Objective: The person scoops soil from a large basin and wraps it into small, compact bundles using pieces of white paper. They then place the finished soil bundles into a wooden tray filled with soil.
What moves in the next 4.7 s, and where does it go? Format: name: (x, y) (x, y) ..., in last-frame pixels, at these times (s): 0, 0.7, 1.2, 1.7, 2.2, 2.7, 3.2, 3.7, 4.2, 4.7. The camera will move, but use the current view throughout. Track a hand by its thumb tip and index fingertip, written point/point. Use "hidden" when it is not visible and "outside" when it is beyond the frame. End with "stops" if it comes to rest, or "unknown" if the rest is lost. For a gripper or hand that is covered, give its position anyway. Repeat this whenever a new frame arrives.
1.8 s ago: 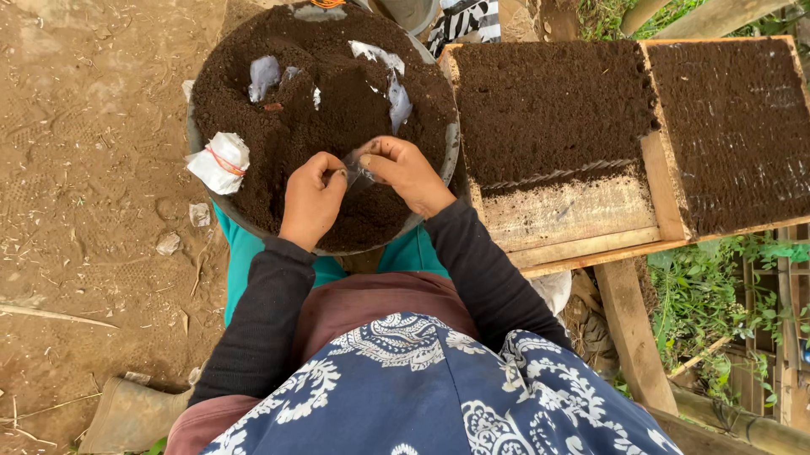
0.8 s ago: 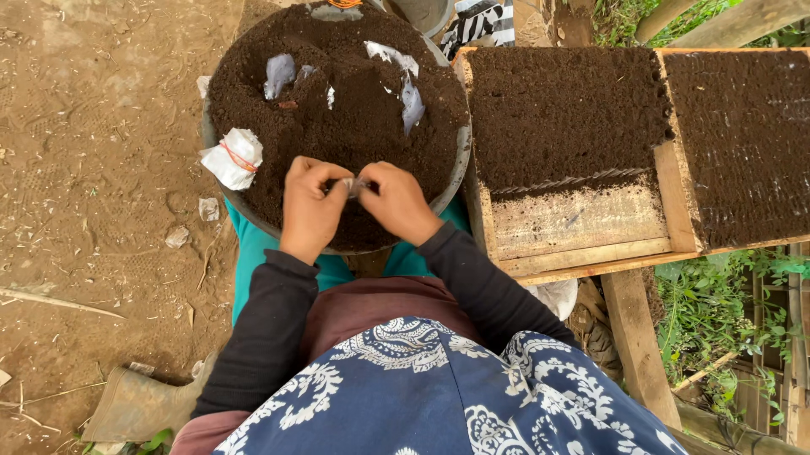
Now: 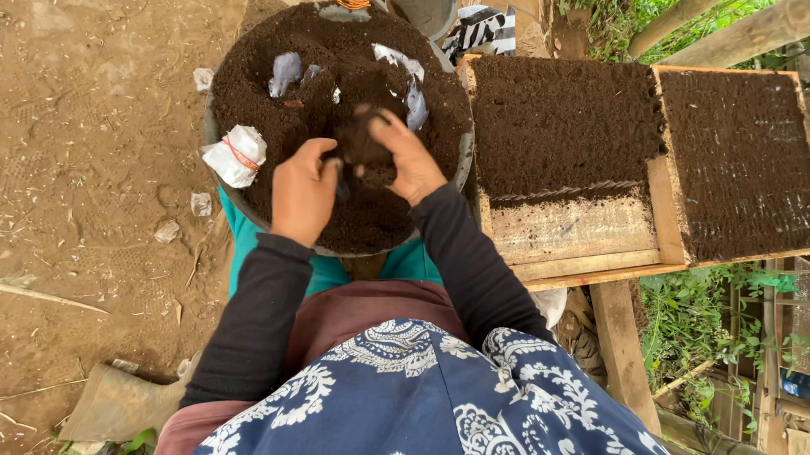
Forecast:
small clear plastic soil bag: (340, 181) (351, 179) (359, 178) (318, 172) (342, 176) (347, 178) (336, 168) (347, 173) (402, 148) (674, 167)
left hand: (328, 159)/(333, 144) (357, 178)/(361, 187) (340, 174)/(361, 157) (305, 133)/(322, 165) (320, 139)/(330, 161) (316, 157)/(333, 166) (313, 142)/(337, 151) (311, 143)/(334, 148) (324, 132)/(365, 143) (345, 139)/(333, 162)
right hand: (364, 123)/(360, 107) (385, 151)/(380, 126) (374, 193)/(379, 194) (380, 184)/(387, 166) (376, 158)/(381, 141) (363, 134)/(369, 113) (355, 172)/(348, 150) (365, 121)/(373, 101) (410, 155)/(420, 142) (682, 176)/(691, 166)

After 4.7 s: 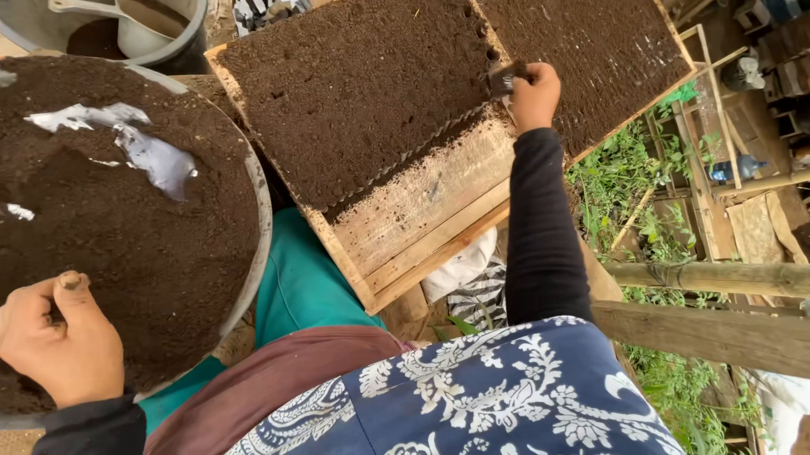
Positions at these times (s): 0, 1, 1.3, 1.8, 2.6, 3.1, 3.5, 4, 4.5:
small clear plastic soil bag: hidden hidden hidden (120, 270) (106, 294) (134, 282) (143, 289) (132, 303) (144, 303)
left hand: (66, 270)/(80, 296) (49, 304)/(57, 297) (38, 319)/(52, 311) (139, 290)/(144, 282) (117, 292)/(140, 290) (87, 301)/(139, 286) (138, 293)/(153, 293) (117, 297)/(145, 307) (119, 309)/(124, 297)
right hand: (519, 85)/(522, 71) (199, 193)/(193, 188) (183, 268)/(186, 261) (149, 272)/(155, 268) (135, 289)/(127, 296) (153, 274)/(162, 268) (153, 276)/(159, 277) (136, 299)/(133, 297) (151, 313)/(151, 303)

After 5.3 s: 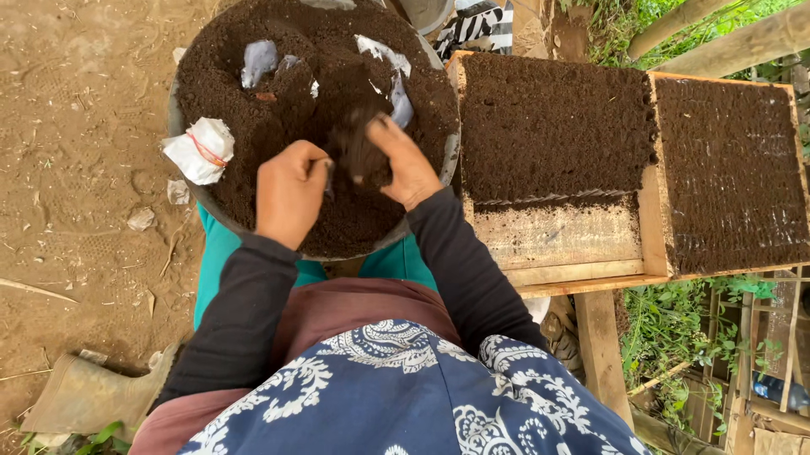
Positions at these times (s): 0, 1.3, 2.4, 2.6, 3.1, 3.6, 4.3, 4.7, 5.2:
small clear plastic soil bag: (328, 178) (333, 170) (327, 168) (307, 164) (325, 169) (400, 139) (649, 176) (652, 168) hidden
small clear plastic soil bag: (387, 150) (387, 150) (387, 150) (387, 150) (387, 150) (387, 150) (387, 150) (387, 150) (369, 150)
left hand: (319, 157)/(326, 157) (305, 143)/(328, 164) (294, 137)/(317, 149) (281, 139)/(305, 152) (283, 133)/(317, 152) (309, 120)/(347, 136) (300, 146)/(296, 160) (319, 144)/(324, 157) (297, 153)/(303, 162)
right hand: (364, 124)/(368, 111) (371, 183)/(374, 163) (346, 178)/(328, 155) (356, 150)/(338, 132) (350, 131)/(354, 108) (402, 145)/(415, 127) (657, 181)/(662, 176) (643, 162)/(661, 159) (360, 173)/(379, 177)

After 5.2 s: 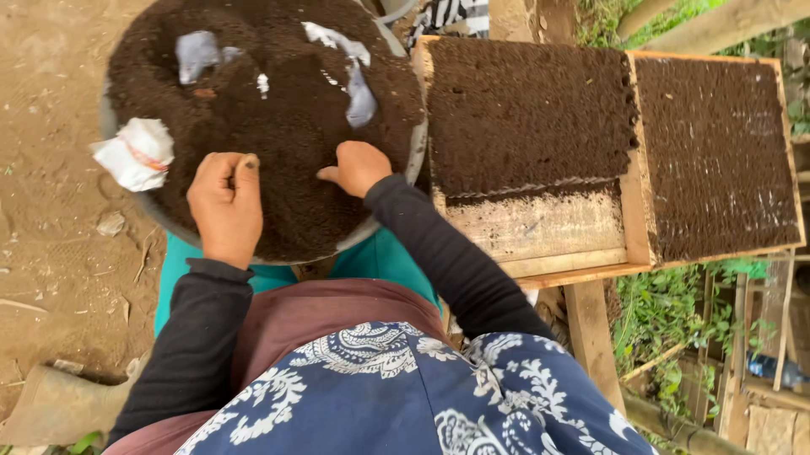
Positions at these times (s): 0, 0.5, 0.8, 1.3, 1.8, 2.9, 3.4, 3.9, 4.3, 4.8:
small clear plastic soil bag: (336, 155) (300, 152) (302, 181) (284, 172) (272, 185) hidden (321, 189) (284, 180) (287, 180) (282, 175)
left hand: (244, 158)/(252, 167) (229, 156)/(245, 160) (294, 194)/(300, 194) (273, 170)/(293, 179) (249, 166)/(259, 163) (309, 187)/(315, 179) (307, 185)/(316, 176) (256, 139)/(278, 161) (237, 150)/(274, 161) (246, 134)/(280, 143)
right hand: (326, 173)/(347, 177) (300, 153)/(296, 151) (312, 175)/(308, 175) (289, 197)/(295, 164) (316, 140)/(318, 128) (322, 142)/(325, 110) (328, 207)/(322, 197) (301, 203)/(319, 171) (320, 123)/(339, 96) (312, 168)/(287, 154)

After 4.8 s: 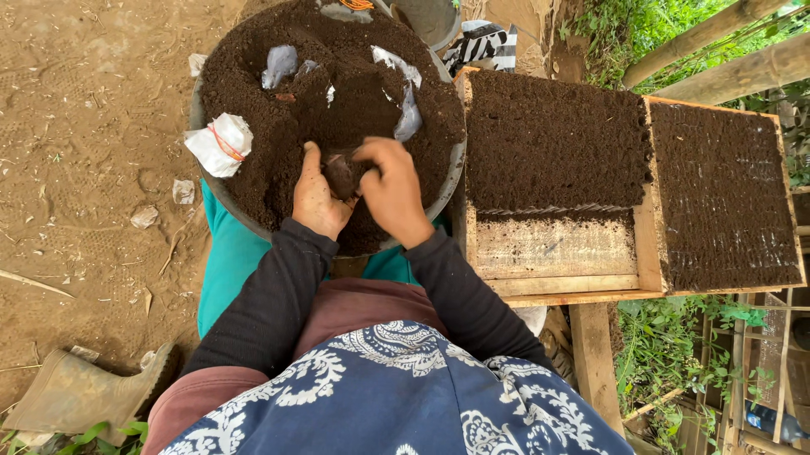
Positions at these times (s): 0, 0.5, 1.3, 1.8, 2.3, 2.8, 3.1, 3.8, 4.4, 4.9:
small clear plastic soil bag: (342, 176) (340, 182) (389, 168) (640, 220) (648, 209) (638, 194) (637, 196) hidden hidden hidden
white bundle of bags with red rubber band: (220, 145) (220, 145) (220, 145) (220, 145) (220, 145) (220, 145) (220, 145) (220, 145) (219, 128) (231, 124)
left hand: (315, 136)/(340, 148) (314, 140)/(339, 168) (308, 153)/(314, 164) unknown
right hand: (374, 171)/(355, 156) (330, 204)/(321, 179) (394, 175)/(402, 162) (640, 222)/(648, 221) (655, 215)/(662, 216) (640, 205)/(645, 193) (637, 220)/(638, 197) (453, 126)/(449, 118) (264, 216)/(261, 197) (348, 145)/(349, 140)

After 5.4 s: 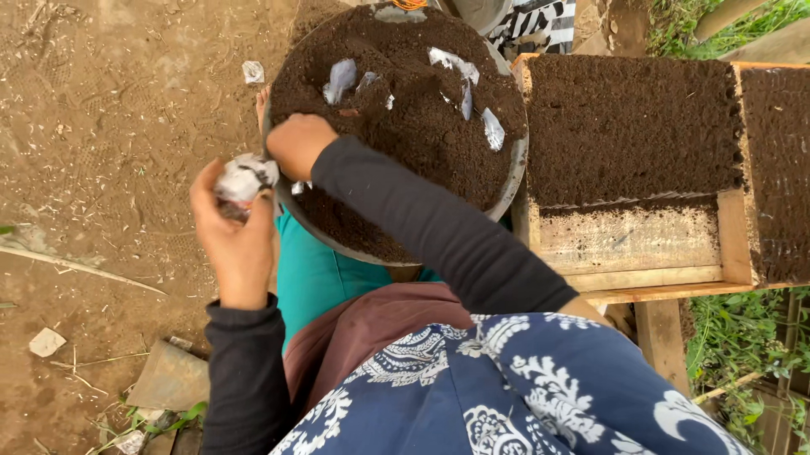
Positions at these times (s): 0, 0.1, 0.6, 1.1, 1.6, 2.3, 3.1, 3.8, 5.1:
white bundle of bags with red rubber band: (244, 181) (240, 172) (275, 178) (277, 172) (255, 178) (371, 208) (362, 217) (348, 214) (324, 133)
small soil-stained bundle of bags with orange band: hidden hidden hidden (388, 170) (322, 176) (322, 176) (322, 176) (322, 176) hidden
crumpled bluish plastic wad: (339, 80) (339, 80) (339, 80) (339, 80) (328, 83) (312, 87) (347, 191) stops
left hand: (268, 193)/(220, 160) (261, 191)/(215, 160) (290, 189)/(250, 160) (290, 180)/(253, 152) (271, 187)/(232, 166) (378, 218)/(364, 179) (372, 230)/(364, 206) (355, 229)/(346, 204) (322, 150)/(306, 122)
right hand: (283, 154)/(288, 157) (296, 171)/(303, 172) (390, 201)/(386, 184) (383, 188)/(381, 152) (335, 114)/(306, 96) (317, 80)/(314, 82) (410, 134)/(396, 125) (452, 135)/(452, 104) (444, 179)/(441, 180)

